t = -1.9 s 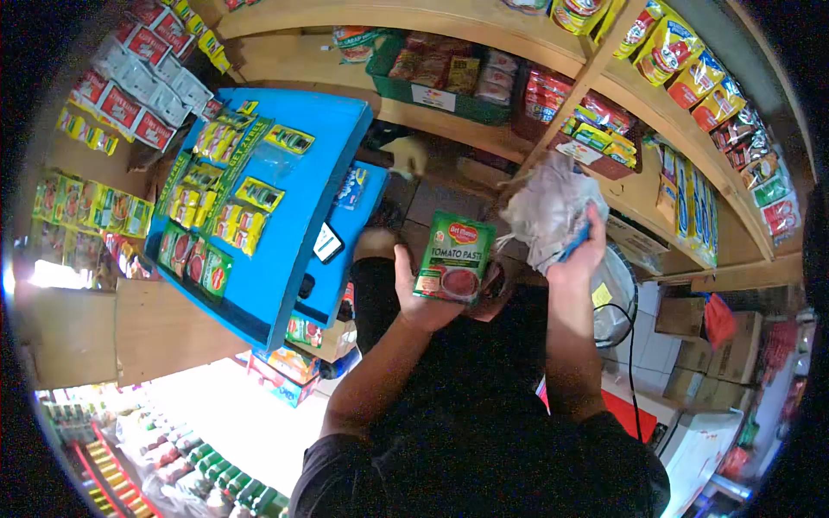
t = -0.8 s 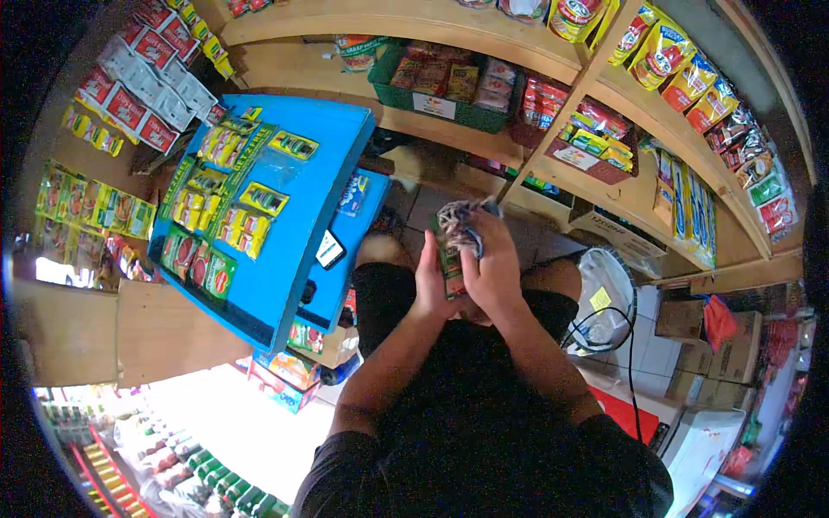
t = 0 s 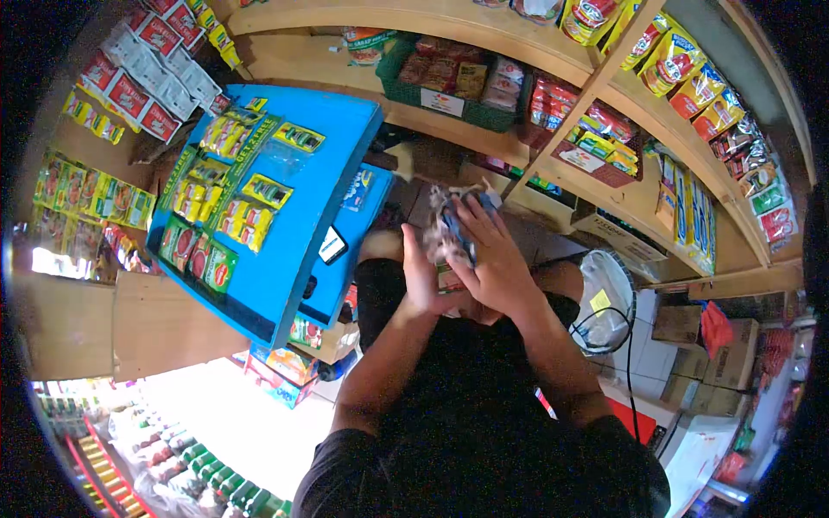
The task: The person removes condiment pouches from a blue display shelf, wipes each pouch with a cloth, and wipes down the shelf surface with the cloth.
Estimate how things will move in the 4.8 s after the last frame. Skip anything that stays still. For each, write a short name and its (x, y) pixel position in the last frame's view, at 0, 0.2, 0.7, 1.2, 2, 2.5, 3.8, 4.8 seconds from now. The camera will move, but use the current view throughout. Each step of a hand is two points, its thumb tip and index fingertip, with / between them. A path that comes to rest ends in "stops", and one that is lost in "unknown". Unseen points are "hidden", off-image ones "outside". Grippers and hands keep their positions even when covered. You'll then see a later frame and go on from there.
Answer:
crumpled grey and blue cloth: (453, 223) (442, 257) (446, 229) (514, 271) (466, 233) (511, 226) (556, 245) (551, 243)
green tomato paste pouch: (449, 265) (433, 225) (422, 231) (490, 229) (480, 236) (474, 240) (467, 233) (146, 302)
left hand: (400, 226)/(457, 209) (372, 220)/(431, 204) (385, 222)/(435, 214) (477, 222)/(463, 199) (429, 216)/(477, 208) (423, 222)/(487, 214) (411, 216)/(482, 203) (129, 326)/(129, 287)
right hand: (450, 268)/(450, 220) (435, 299)/(434, 249) (433, 268)/(435, 225) (537, 229)/(503, 216) (468, 259)/(470, 224) (517, 232)/(518, 213) (582, 244)/(561, 229) (549, 259)/(556, 235)

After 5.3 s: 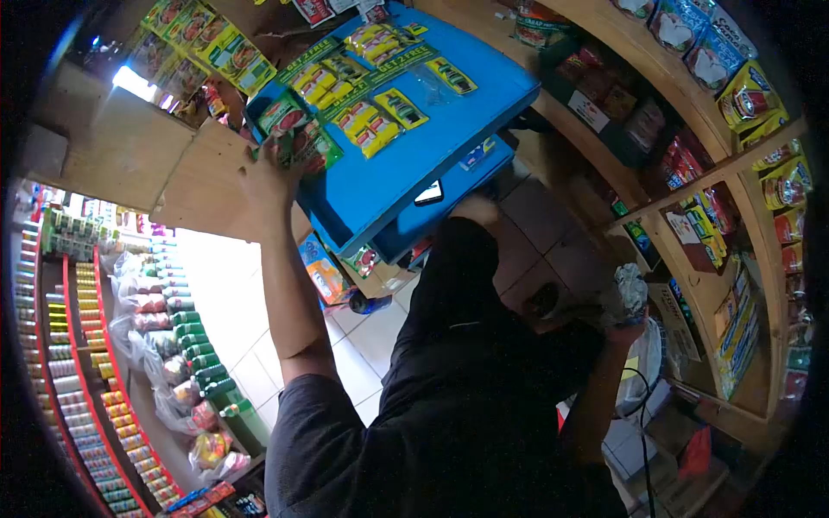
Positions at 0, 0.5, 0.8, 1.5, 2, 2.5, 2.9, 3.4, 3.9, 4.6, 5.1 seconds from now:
crumpled grey and blue cloth: (628, 293) (623, 285) (617, 285) (619, 288) (620, 286) (621, 287) (623, 289) (577, 274) (606, 288) (603, 298) (587, 240)
green tomato paste pouch: (275, 150) (315, 233) (303, 231) hidden hidden hidden hidden hidden hidden hidden hidden
green tomato paste pouch: (317, 148) (317, 148) (317, 148) (317, 148) (317, 148) (308, 135) (285, 111) (565, 202) (616, 294) (580, 227) (580, 225)
left hand: (292, 161)/(270, 136) (320, 237)/(302, 235) (217, 270)/(234, 218) (379, 471)/(423, 448) (319, 143)/(308, 116) (313, 148)/(317, 135) (268, 112)/(266, 110) (547, 209)/(551, 189) (593, 272)/(617, 273) (570, 197)/(607, 194) (559, 203)/(603, 214)
right hand: (645, 302)/(633, 283) (641, 303)/(629, 287) (638, 292)/(623, 275) (641, 295)/(628, 278) (643, 297)/(629, 272) (644, 295)/(628, 276) (647, 301)/(628, 283) (618, 268)/(587, 251) (622, 290)/(596, 272) (619, 296)/(616, 278) (568, 272)/(587, 234)

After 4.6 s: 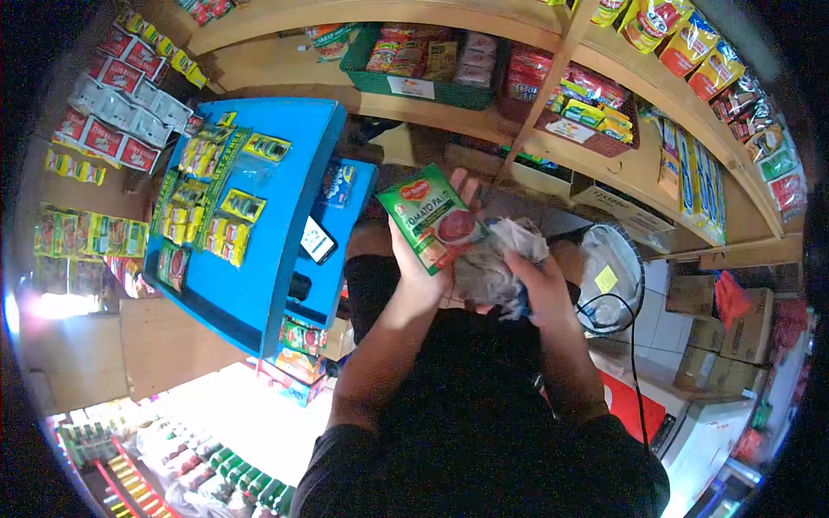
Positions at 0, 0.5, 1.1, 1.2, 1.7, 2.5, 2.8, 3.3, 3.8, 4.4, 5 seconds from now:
crumpled grey and blue cloth: (499, 265) (440, 228) (445, 209) (438, 214) (431, 227) (426, 260) (465, 253) (504, 257) (495, 205) (464, 228) (489, 201)
green tomato paste pouch: (431, 218) (432, 214) (433, 244) (430, 253) (426, 244) (418, 228) (440, 226) (409, 199) (498, 228) (433, 227) (453, 233)
left hand: (394, 203)/(438, 169) (392, 213)/(445, 190) (374, 212)/(441, 192) (374, 211)/(439, 194) (376, 211)/(441, 196) (357, 213)/(426, 195) (412, 206)/(453, 202) (367, 191)/(390, 169) (496, 238)/(472, 194) (390, 208)/(451, 198) (400, 204)/(467, 198)
right hand: (513, 256)/(505, 236) (440, 269)/(437, 222) (445, 229)/(453, 191) (435, 245)/(436, 207) (430, 250)/(424, 216) (417, 287)/(413, 237) (481, 233)/(472, 215) (554, 242)/(520, 218) (520, 219)/(487, 211) (451, 258)/(446, 226) (494, 214)/(496, 190)

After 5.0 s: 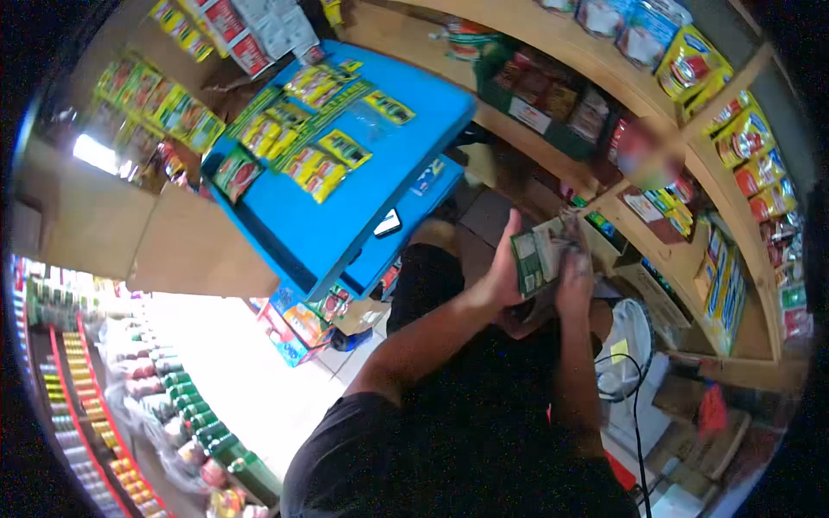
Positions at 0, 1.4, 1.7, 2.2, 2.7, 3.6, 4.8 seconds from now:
crumpled grey and blue cloth: (571, 240) (580, 258) (587, 263) (585, 265) (583, 247) (570, 226) (550, 237)
green tomato paste pouch: (541, 254) (275, 278) (275, 278) hidden hidden hidden hidden
green tomato paste pouch: (236, 174) (236, 174) (237, 167) (208, 189) (466, 207) (522, 231) (523, 243)
left hand: (510, 211)/(564, 229) (213, 208)/(197, 195) (249, 180)/(232, 153) (210, 204)/(207, 188) (433, 204)/(458, 176) (454, 207)/(530, 202) (495, 210)/(543, 214)
right hand: (573, 252)/(579, 233) (611, 256)/(593, 234) (618, 256)/(602, 237) (608, 268)/(596, 248) (607, 259)/(591, 234) (564, 244)/(569, 212) (536, 260)/(546, 227)

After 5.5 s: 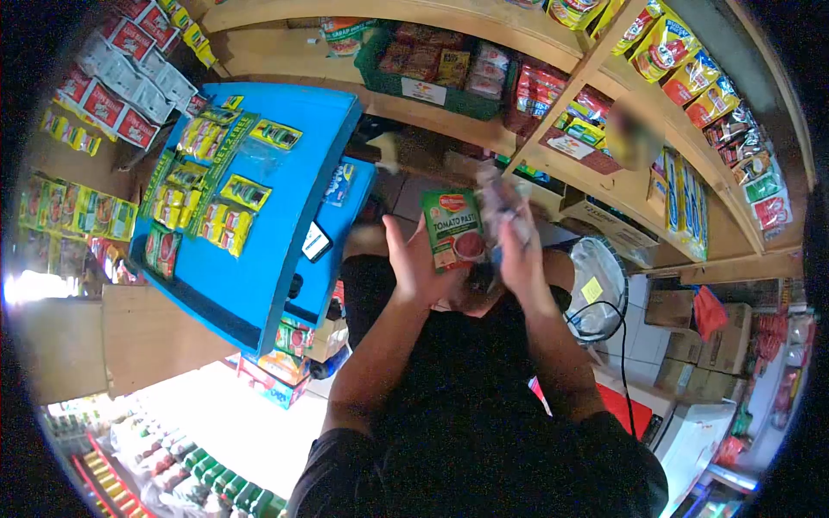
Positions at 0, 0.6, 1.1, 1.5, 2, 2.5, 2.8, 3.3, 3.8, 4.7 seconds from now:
crumpled grey and blue cloth: (503, 211) (529, 229) (502, 275) (504, 229) (530, 241) (517, 238) (529, 234) (530, 225) (534, 232) (542, 251)
green tomato paste pouch: (455, 229) (459, 234) (489, 226) (490, 221) (502, 246) (458, 265) (360, 326) (254, 368) (241, 335) hidden
left hand: (381, 215)/(456, 196) (393, 215)/(459, 201) (479, 226)/(468, 203) (487, 233)/(480, 201) (477, 231)/(494, 225) (434, 250)/(454, 244) (340, 336)/(360, 312) (233, 363)/(245, 348) (202, 340)/(192, 348) (173, 254)/(163, 240)
right hand: (507, 215)/(500, 194) (534, 231)/(520, 217) (527, 230)/(502, 220) (504, 231)/(491, 221) (540, 231)/(518, 222) (535, 227)/(511, 215) (551, 223)/(533, 210) (560, 216)/(536, 200) (564, 223)/(540, 206) (572, 238)/(546, 212)

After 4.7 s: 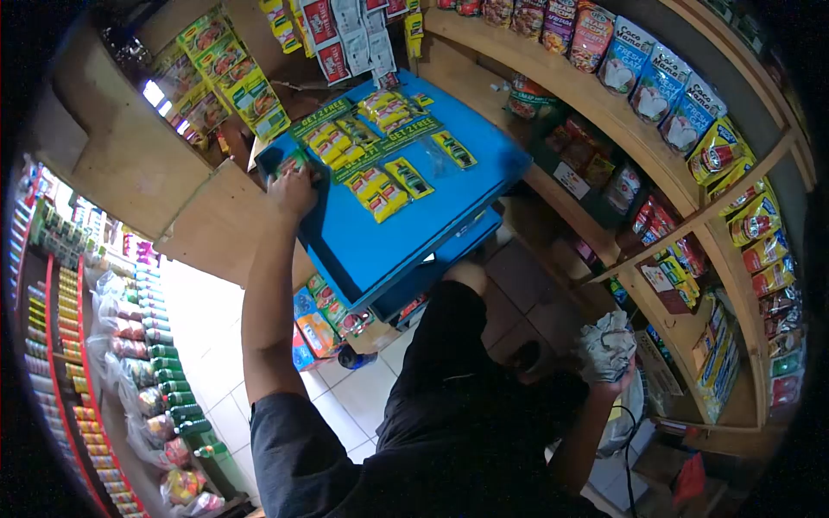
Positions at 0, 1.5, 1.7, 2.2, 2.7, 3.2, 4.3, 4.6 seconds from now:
crumpled grey and blue cloth: (607, 347) (597, 284) (594, 278) (596, 288) (586, 293) (602, 317) (598, 330) (608, 301)
green tomato paste pouch: (297, 168) (563, 301) (558, 288) (567, 309) (560, 296) (565, 284) (618, 307) (582, 325)
left hand: (309, 183)/(306, 165) (547, 275)/(590, 277) (543, 280)/(570, 273) (550, 263)/(588, 277) (535, 261)/(577, 271) (527, 252)/(571, 258) (616, 319)/(617, 278) (583, 282)/(606, 291)
right hand: (634, 346)/(624, 318) (583, 303)/(601, 274) (574, 305)/(582, 275) (592, 308)/(598, 282) (573, 309)/(585, 282) (602, 312)/(600, 298) (597, 328)/(586, 308) (594, 320)/(609, 289)

